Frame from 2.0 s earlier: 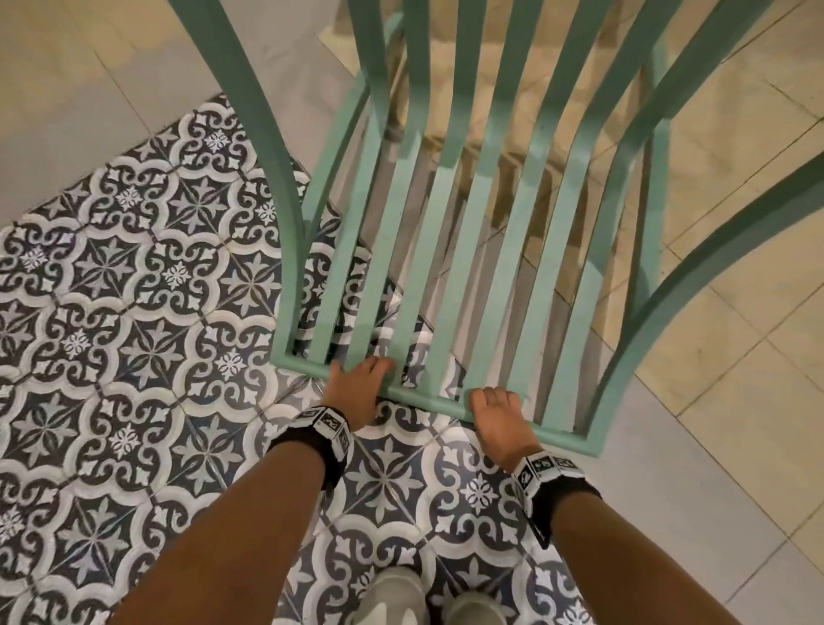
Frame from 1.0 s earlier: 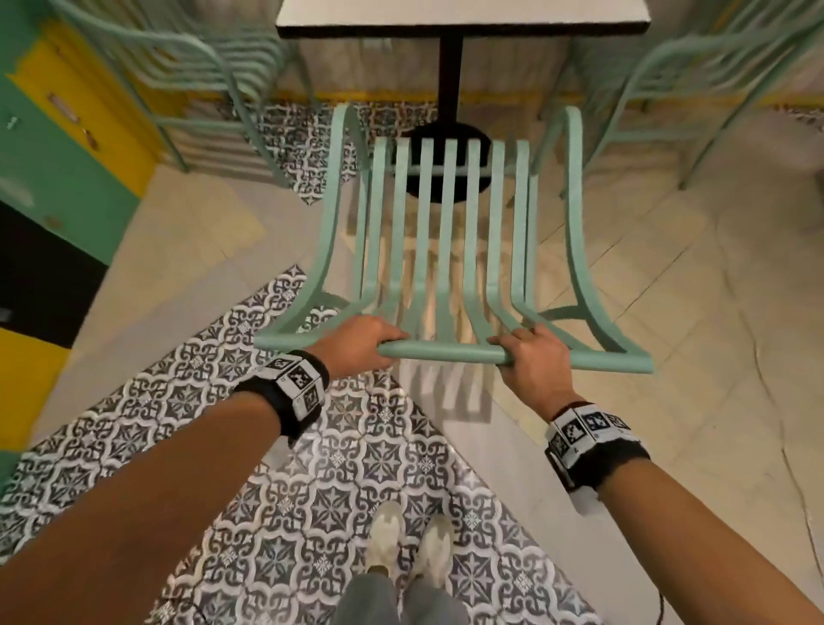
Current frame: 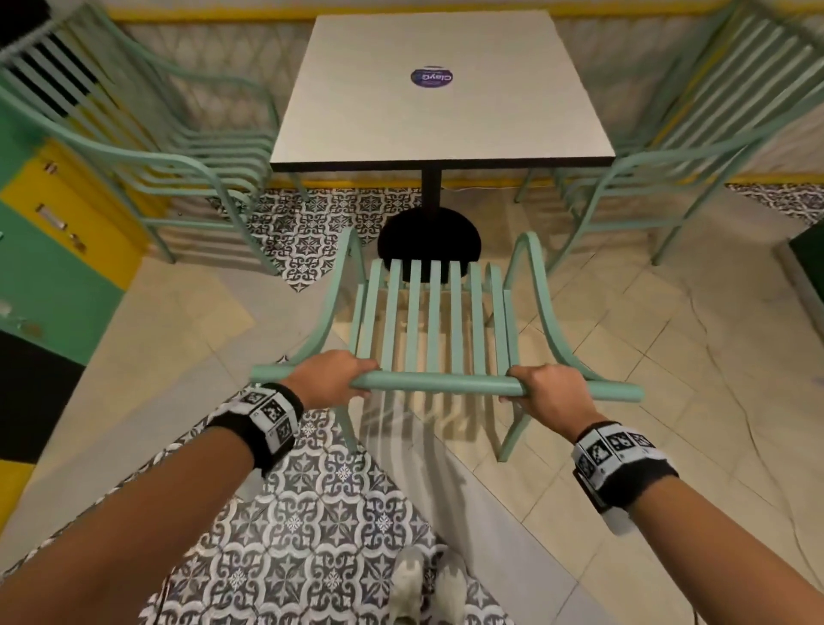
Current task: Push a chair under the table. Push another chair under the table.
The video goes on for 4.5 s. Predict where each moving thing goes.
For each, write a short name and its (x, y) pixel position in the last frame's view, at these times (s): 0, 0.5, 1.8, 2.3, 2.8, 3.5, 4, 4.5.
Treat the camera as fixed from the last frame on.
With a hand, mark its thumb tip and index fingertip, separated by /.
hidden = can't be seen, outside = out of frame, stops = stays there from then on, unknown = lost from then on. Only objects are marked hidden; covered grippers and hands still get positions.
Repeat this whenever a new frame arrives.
green slatted armchair: (435, 338) (429, 306) (406, 330) stops
green slatted armchair: (669, 148) (669, 148) (669, 148) (669, 148) (669, 148) (691, 125) (666, 112) (642, 102)
left hand: (369, 392)/(376, 379) (363, 353)/(366, 344) unknown
right hand: (504, 406)/(515, 393) (485, 355)/(498, 345) unknown

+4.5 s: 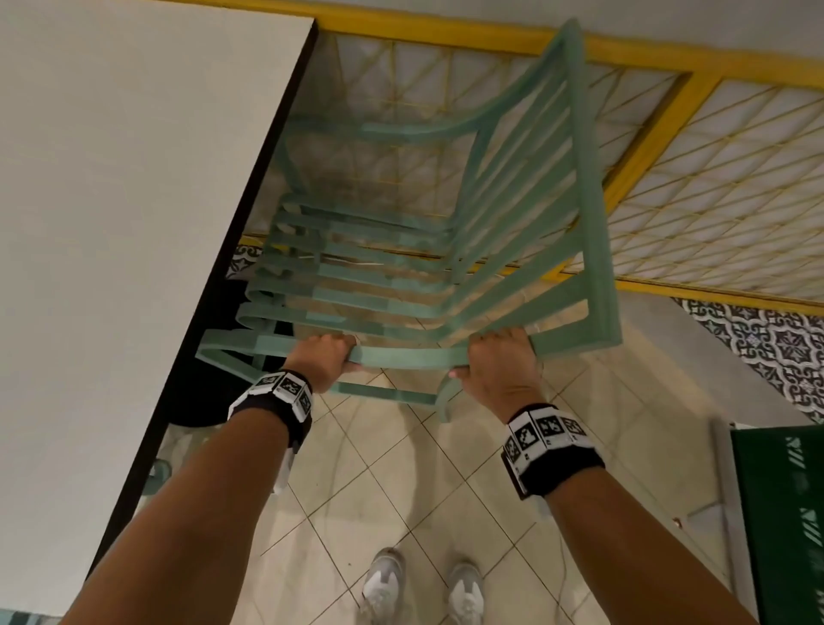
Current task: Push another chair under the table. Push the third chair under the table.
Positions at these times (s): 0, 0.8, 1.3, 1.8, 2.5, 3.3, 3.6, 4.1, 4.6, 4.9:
green slatted armchair: (438, 264) (427, 247) (419, 262) (401, 240) stops
left hand: (360, 361)/(352, 344) (357, 350)/(345, 337) (363, 416)/(339, 363) unknown
right hand: (451, 364)/(482, 356) (446, 348)/(476, 345) (421, 393)/(446, 340) unknown

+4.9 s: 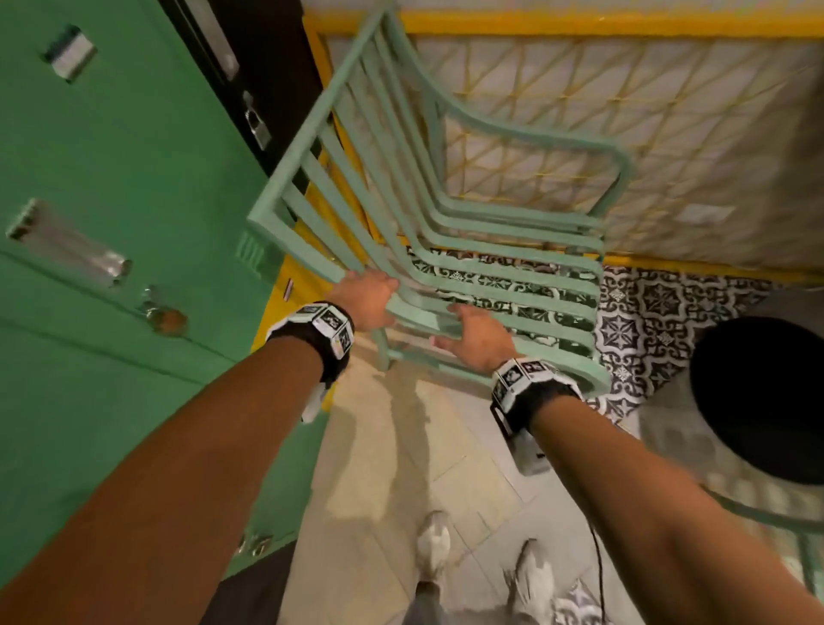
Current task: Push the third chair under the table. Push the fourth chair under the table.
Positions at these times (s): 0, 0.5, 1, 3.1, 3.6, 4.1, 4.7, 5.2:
green slatted armchair: (438, 238) (444, 243) (491, 250) (584, 254) stops
left hand: (396, 317)/(395, 284) (404, 312)/(388, 290) (506, 344)/(483, 319) unknown
right hand: (434, 341)/(449, 313) (418, 326)/(432, 318) (519, 354)/(529, 337) unknown

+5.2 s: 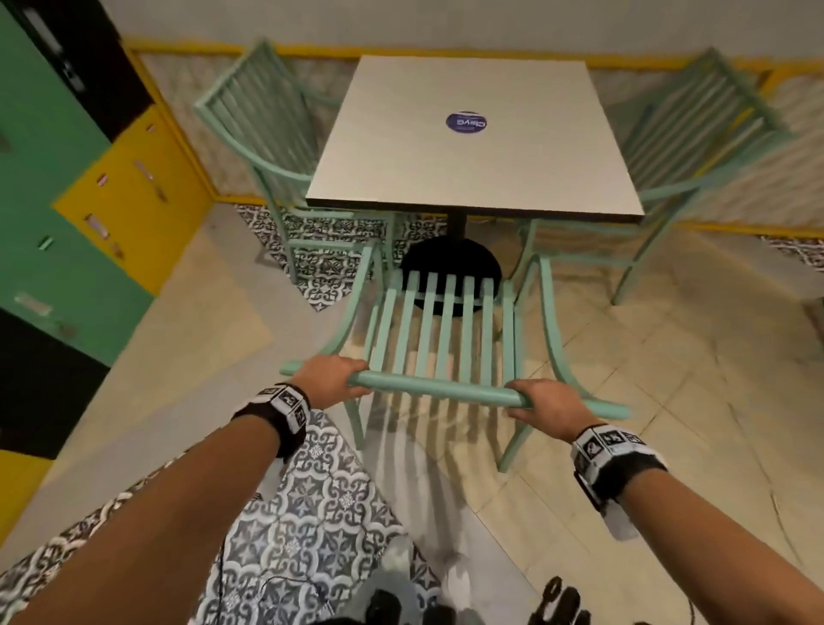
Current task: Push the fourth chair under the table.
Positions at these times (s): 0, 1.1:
green slatted armchair: (440, 354) (451, 308)
left hand: (369, 390)/(363, 377) (391, 313)/(380, 309)
right hand: (505, 410)/(504, 388) (515, 321)/(525, 318)

